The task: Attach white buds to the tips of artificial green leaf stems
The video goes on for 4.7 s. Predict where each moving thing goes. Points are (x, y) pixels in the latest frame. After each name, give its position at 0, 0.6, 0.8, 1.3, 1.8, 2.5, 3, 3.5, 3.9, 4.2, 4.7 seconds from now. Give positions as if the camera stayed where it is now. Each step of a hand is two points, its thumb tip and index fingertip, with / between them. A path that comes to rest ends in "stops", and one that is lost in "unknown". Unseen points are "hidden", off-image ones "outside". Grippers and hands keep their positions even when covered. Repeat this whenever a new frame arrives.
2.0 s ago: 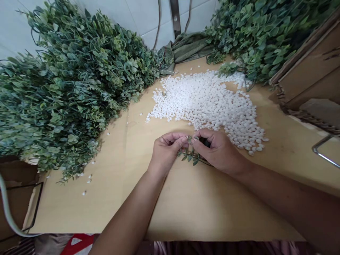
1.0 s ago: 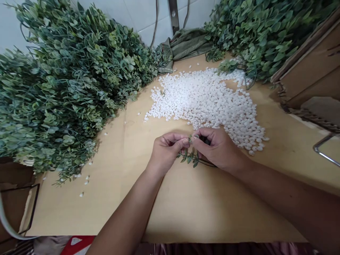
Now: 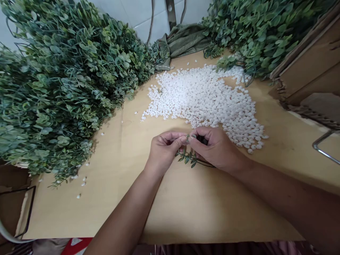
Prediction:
green leaf stem: (190, 156) (193, 152) (201, 154) (194, 150) (194, 154) (194, 155) (195, 160) (194, 149) (204, 146) (199, 146) (208, 146)
left hand: (191, 138)/(188, 138) (187, 155)/(185, 146) (186, 151)/(183, 141) (191, 150)/(185, 142) (192, 148)/(183, 142) (191, 145)/(184, 143) (193, 154)/(184, 150) (184, 144)/(177, 141) (180, 155)/(182, 148) (174, 128)/(178, 124) (184, 121)/(184, 119)
right hand: (188, 140)/(192, 148) (192, 133)/(195, 142) (209, 128)/(204, 149) (190, 148)/(193, 150) (192, 144)/(195, 148) (183, 148)/(190, 148) (187, 159)/(194, 152) (193, 142)/(199, 145) (199, 143)/(196, 139) (196, 141)/(193, 141) (192, 137)/(197, 140)

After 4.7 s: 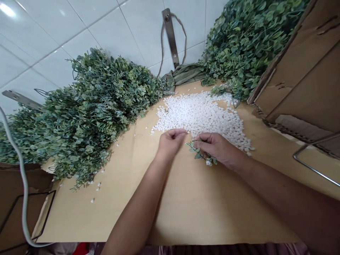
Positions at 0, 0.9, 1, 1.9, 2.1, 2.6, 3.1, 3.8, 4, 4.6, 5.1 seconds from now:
green leaf stem: (202, 153) (195, 153) (194, 153) (192, 154) (192, 154) (191, 153) (191, 152) (191, 152) (191, 152) (190, 155) (191, 155)
left hand: (185, 135)/(185, 133) (188, 145)/(186, 145) (188, 145)/(185, 145) (188, 145)/(188, 143) (187, 145)/(187, 142) (187, 145)/(185, 142) (188, 144)/(186, 142) (188, 143)/(186, 142) (188, 144)/(186, 142) (190, 145)/(188, 144) (191, 144)/(188, 144)
right hand: (189, 146)/(194, 149) (189, 145)/(189, 151) (189, 145)/(189, 151) (189, 146)/(187, 150) (190, 147)/(187, 151) (190, 146)/(188, 151) (189, 146)/(189, 151) (190, 146)/(191, 151) stops

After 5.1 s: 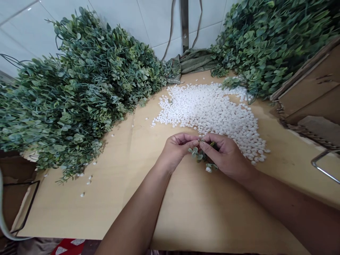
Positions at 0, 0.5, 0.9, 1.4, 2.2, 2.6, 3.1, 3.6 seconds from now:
green leaf stem: (200, 154) (200, 152) (201, 156) (211, 149) (213, 150) (214, 154) stops
left hand: (202, 142)/(197, 141) (193, 139)/(190, 140) (175, 130)/(175, 124) (172, 130)/(174, 132) (198, 149)/(192, 145) (199, 150)/(194, 148) (199, 151)/(194, 148) (200, 150)/(197, 147)
right hand: (199, 144)/(202, 151) (196, 158)/(198, 154) (196, 158)/(200, 163) (200, 149)/(206, 156) (201, 150)/(203, 155) (203, 153)/(206, 158) stops

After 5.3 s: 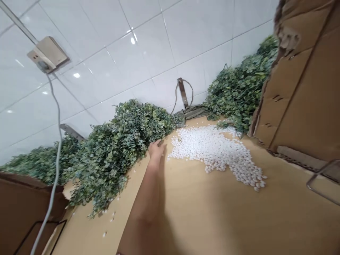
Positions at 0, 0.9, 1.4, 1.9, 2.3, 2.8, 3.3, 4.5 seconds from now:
green leaf stem: hidden (157, 152) (211, 199) (211, 183) (211, 190) (213, 185) (213, 184) (215, 181)
white bud: hidden hidden hidden hidden hidden (198, 175) (199, 178) (203, 180)

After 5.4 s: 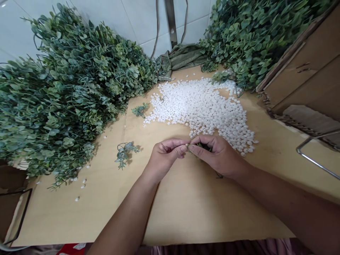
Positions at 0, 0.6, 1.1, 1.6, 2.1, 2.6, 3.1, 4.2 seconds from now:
green leaf stem: (203, 148) (195, 160) (211, 181) (229, 195) (225, 191) (228, 194) (235, 194) (225, 180)
gray-green leaf sprig with looped stem: (126, 152) (126, 152) (126, 152) (129, 150) (174, 139) (164, 138) (152, 137) (152, 137)
white bud: (187, 145) (202, 161) (248, 226) (270, 239) (262, 229) (263, 229) (269, 225) (262, 213)
left hand: (190, 147)/(189, 143) (191, 147)/(189, 146) (190, 152)/(193, 150) (124, 154)/(123, 148) (162, 141)/(165, 133) (167, 128)/(171, 125) (166, 123)/(168, 123) (191, 142)/(187, 137)
right hand: (188, 147)/(190, 154) (212, 145)/(197, 156) (184, 158)/(184, 160) (187, 156)/(195, 169) (190, 151)/(199, 163) (187, 155)/(201, 164) (190, 155)/(204, 162) (193, 144)/(200, 155)

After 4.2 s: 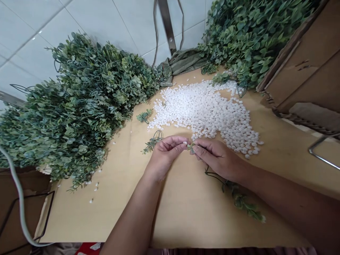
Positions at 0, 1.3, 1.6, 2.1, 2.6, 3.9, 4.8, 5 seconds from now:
green leaf stem: (226, 184) (226, 184) (225, 183) (225, 183) (226, 183) (224, 179) (204, 164) (200, 163)
white bud: (263, 219) (248, 214) (247, 214) (247, 214) (248, 214) (258, 214) (210, 203) (190, 203)
white bud: (185, 143) (189, 147) (190, 147) (190, 148) (192, 148) hidden hidden hidden
left hand: (190, 146)/(187, 142) (196, 153)/(190, 146) (199, 152)/(192, 147) (198, 152)/(192, 146) (196, 151)/(194, 146) (198, 146)/(193, 147) (195, 154)/(195, 155) (197, 154)/(195, 154)
right hand: (193, 148)/(201, 159) (198, 150)/(197, 157) (199, 149)/(197, 156) (199, 150)/(197, 157) (199, 151)/(199, 157) (196, 149)/(199, 156) (214, 119)/(204, 128) (216, 119)/(205, 126)

